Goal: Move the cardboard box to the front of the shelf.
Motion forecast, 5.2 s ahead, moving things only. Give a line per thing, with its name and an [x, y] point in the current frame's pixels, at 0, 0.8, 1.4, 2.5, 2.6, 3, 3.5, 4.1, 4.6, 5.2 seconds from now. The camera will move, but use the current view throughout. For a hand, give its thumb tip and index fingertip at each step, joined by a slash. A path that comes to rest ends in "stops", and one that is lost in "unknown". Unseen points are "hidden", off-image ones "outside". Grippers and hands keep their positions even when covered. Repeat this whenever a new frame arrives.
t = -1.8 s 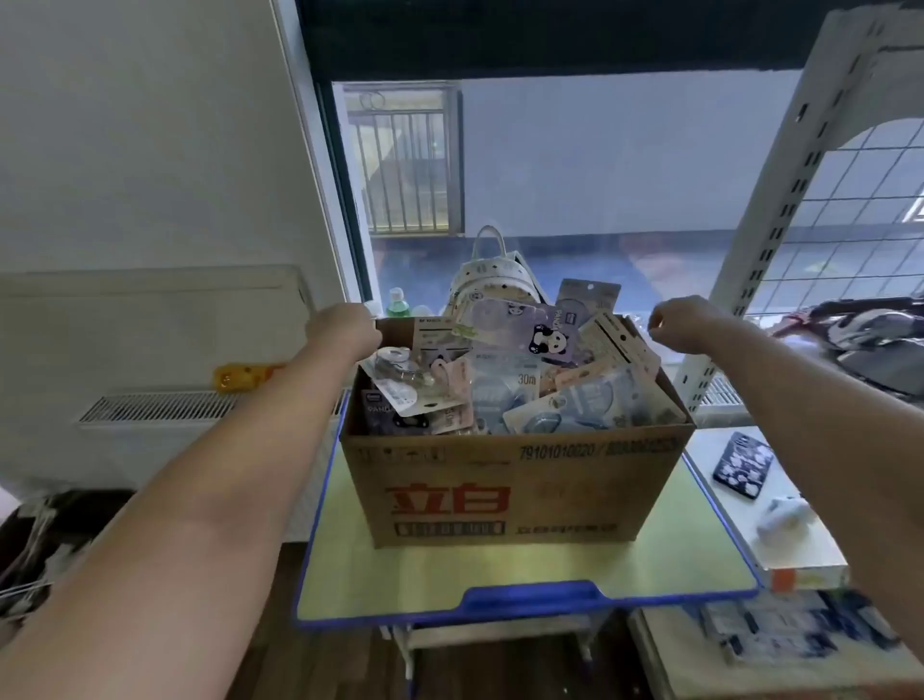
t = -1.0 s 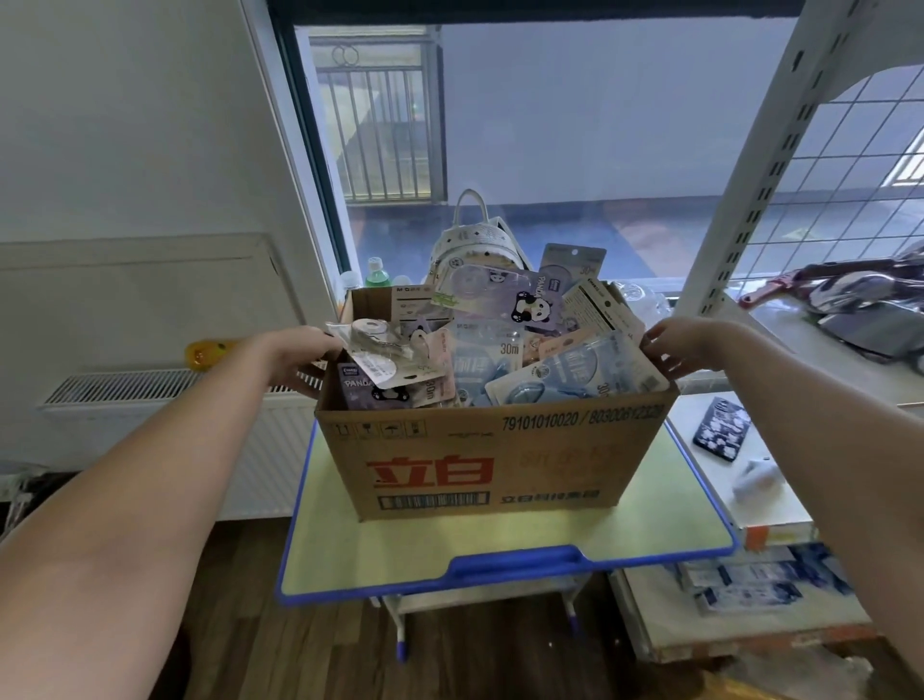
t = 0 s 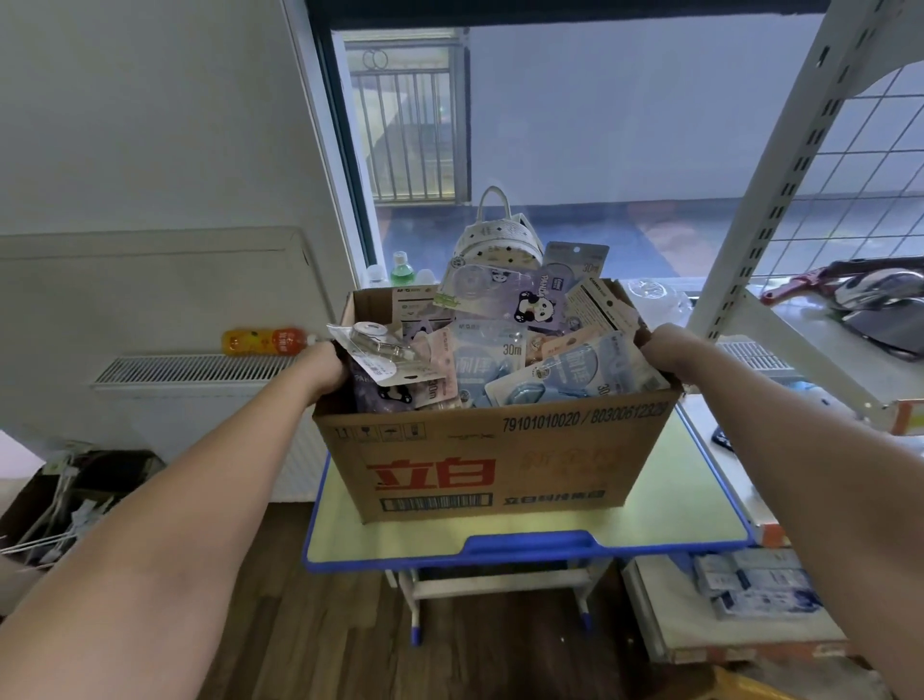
brown cardboard box: [494, 419] [296, 530] outside hidden hidden hidden hidden hidden hidden hidden
left hand: [357, 360]/[354, 358] [28, 621]/[23, 608] unknown
right hand: [640, 352]/[648, 364] [404, 374]/[424, 378] outside/[105, 697] unknown

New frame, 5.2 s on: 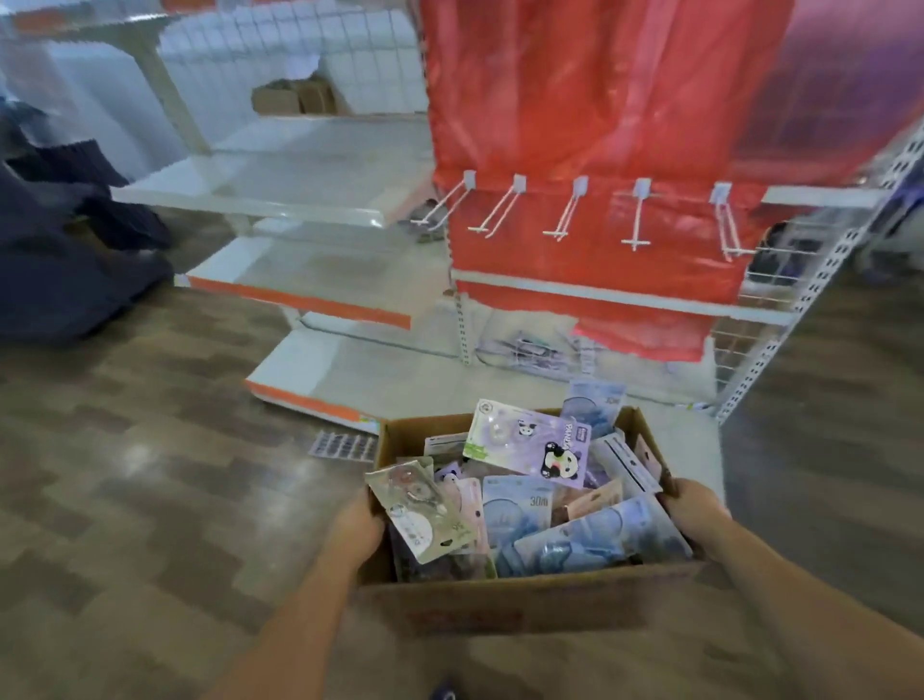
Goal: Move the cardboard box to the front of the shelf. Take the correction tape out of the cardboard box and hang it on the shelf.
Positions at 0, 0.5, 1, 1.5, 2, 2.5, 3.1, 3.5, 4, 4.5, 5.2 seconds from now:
brown cardboard box: [523, 522] [531, 462] [539, 485] [538, 508] stops
grey correction tape pack: [419, 509] [419, 509] [419, 509] [419, 509] [419, 509] [419, 509] [493, 502] [495, 496] [500, 495] [512, 433] [450, 184]
blue correction tape pack: [585, 538] [585, 538] [585, 538] [585, 538] [585, 538] [585, 538] [546, 528] [540, 518] [543, 519] [548, 447] [532, 243]
left hand: [377, 517]/[377, 497] [436, 414]/[437, 403] [465, 452]/[461, 443] [473, 477]/[471, 468] [477, 480]/[473, 473] [472, 472]/[476, 453] [485, 493]/[507, 486] [489, 495]/[495, 485] [504, 500]/[508, 487] [510, 450]/[510, 443] [473, 285]/[477, 280]
right hand: [657, 492]/[658, 508] [662, 493]/[659, 504] [641, 509]/[636, 515] [620, 528]/[616, 531] [613, 529]/[610, 533] [614, 537]/[617, 534] [586, 539]/[589, 538] [573, 525]/[573, 524] [553, 536]/[561, 527] [559, 459]/[560, 451] [555, 283]/[554, 267]

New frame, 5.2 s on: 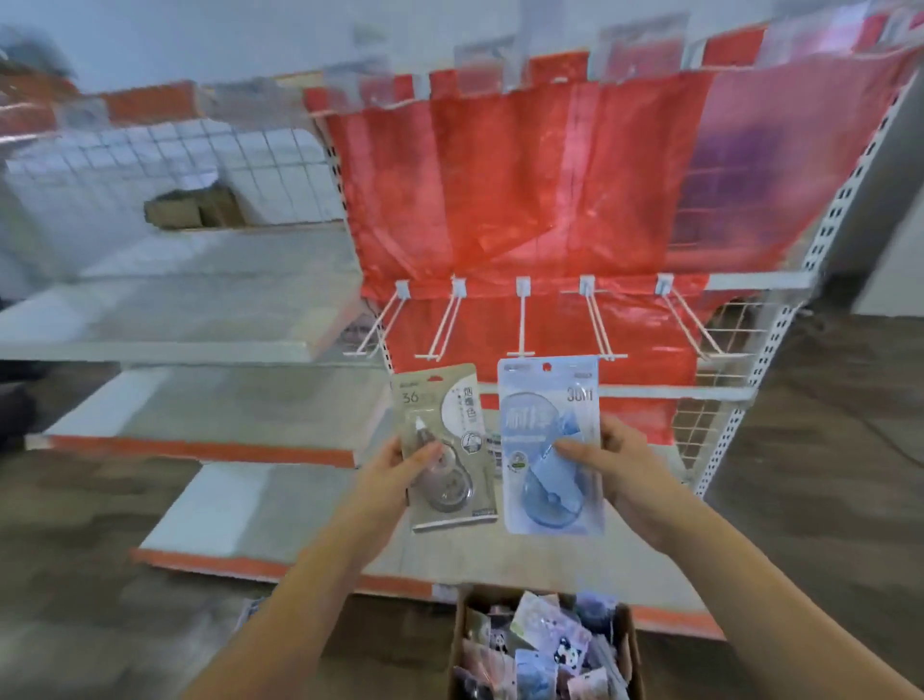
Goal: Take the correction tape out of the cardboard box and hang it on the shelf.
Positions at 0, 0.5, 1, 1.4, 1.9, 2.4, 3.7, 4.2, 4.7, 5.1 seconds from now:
grey correction tape pack: [443, 447] [320, 266] [279, 181] [288, 172] [300, 169] [308, 168] hidden [352, 142] stops
blue correction tape pack: [550, 445] [438, 259] [370, 194] [370, 183] [386, 184] [384, 173] hidden [426, 141] stops
left hand: [439, 453]/[445, 446] [321, 264]/[325, 255] [285, 183]/[286, 176] [292, 165]/[295, 163] [305, 165]/[305, 162] [311, 164]/[313, 163] unknown
right hand: [555, 446]/[548, 423] [436, 249]/[432, 239] [366, 185]/[368, 174] [368, 176]/[368, 162] [383, 174]/[383, 161] [378, 160]/[381, 158] unknown

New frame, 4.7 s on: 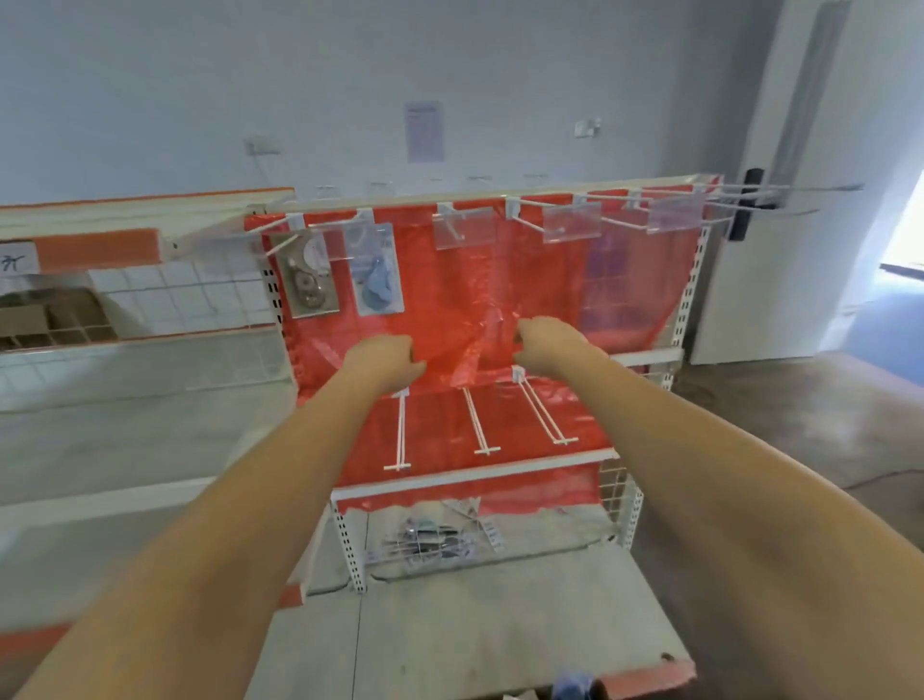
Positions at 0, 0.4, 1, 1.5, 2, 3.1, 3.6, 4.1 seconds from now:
left hand: [421, 359]/[404, 358] [496, 507]/[472, 494] [486, 693]/[467, 687] outside outside outside outside outside
right hand: [521, 350]/[519, 338] [592, 488]/[589, 473] [600, 692]/[601, 675] outside outside outside outside outside

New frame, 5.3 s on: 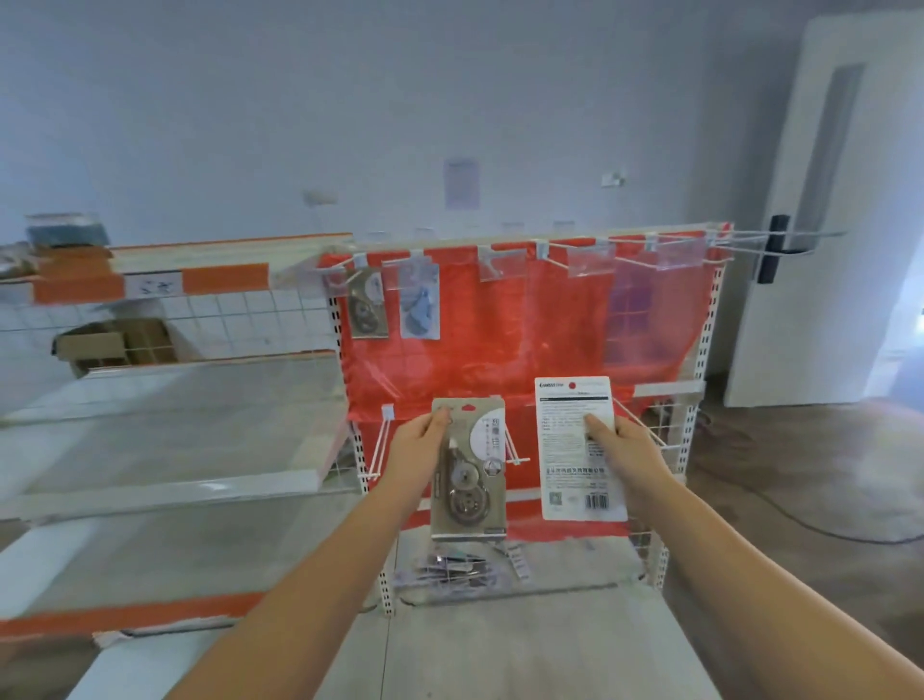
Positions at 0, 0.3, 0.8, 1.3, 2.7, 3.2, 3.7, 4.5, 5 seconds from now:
grey correction tape pack: [469, 468] [442, 412] [373, 367] [345, 340] [345, 330] [359, 316] [370, 304] stops
pink panda correction tape pack: [580, 449] [534, 406] [469, 377] [431, 365] [421, 355] [447, 358] [449, 360] [450, 362] [472, 357]
left hand: [444, 409]/[456, 429] [419, 363]/[435, 377] [345, 319]/[357, 335] [319, 301]/[332, 310] [322, 282]/[334, 307] unknown
right hand: [582, 417]/[573, 429] [536, 376]/[529, 387] [469, 351]/[465, 359] [429, 339]/[424, 346] [418, 330]/[414, 336] [447, 331]/[443, 338] [449, 333]/[446, 340] [458, 338]/[473, 332] [458, 354]/[461, 356]

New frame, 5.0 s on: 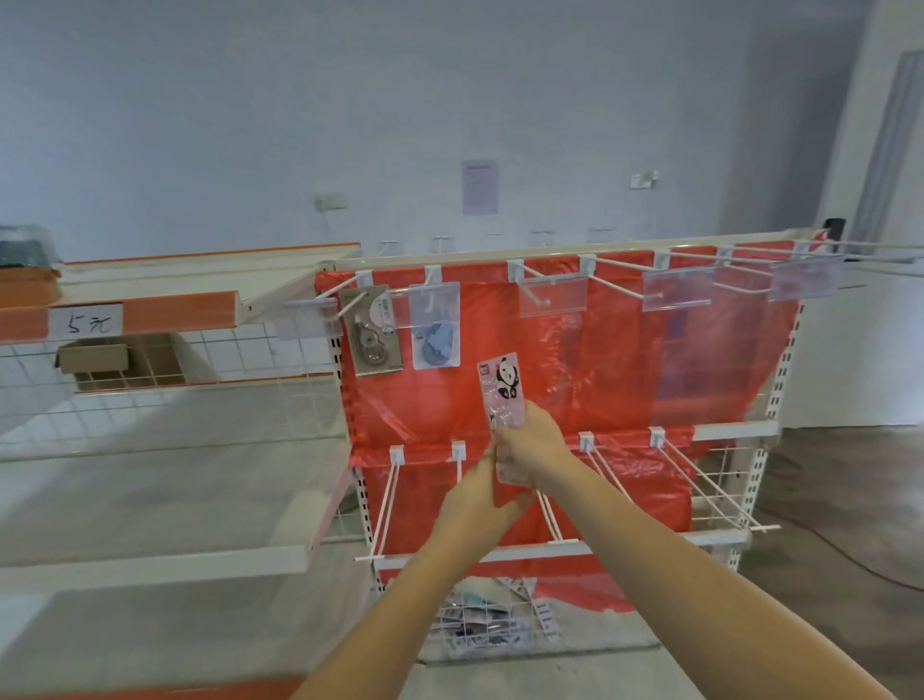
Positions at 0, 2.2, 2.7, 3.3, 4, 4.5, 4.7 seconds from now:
pink panda correction tape pack: [505, 411] [518, 318] [518, 318] [518, 318] hidden hidden hidden
left hand: [533, 486]/[500, 432] [431, 434]/[429, 429] [501, 438]/[497, 420] [578, 645]/[562, 621] outside outside outside
right hand: [487, 410]/[491, 411] [528, 357]/[536, 375] [580, 421]/[589, 413] [636, 636]/[620, 615] outside outside outside

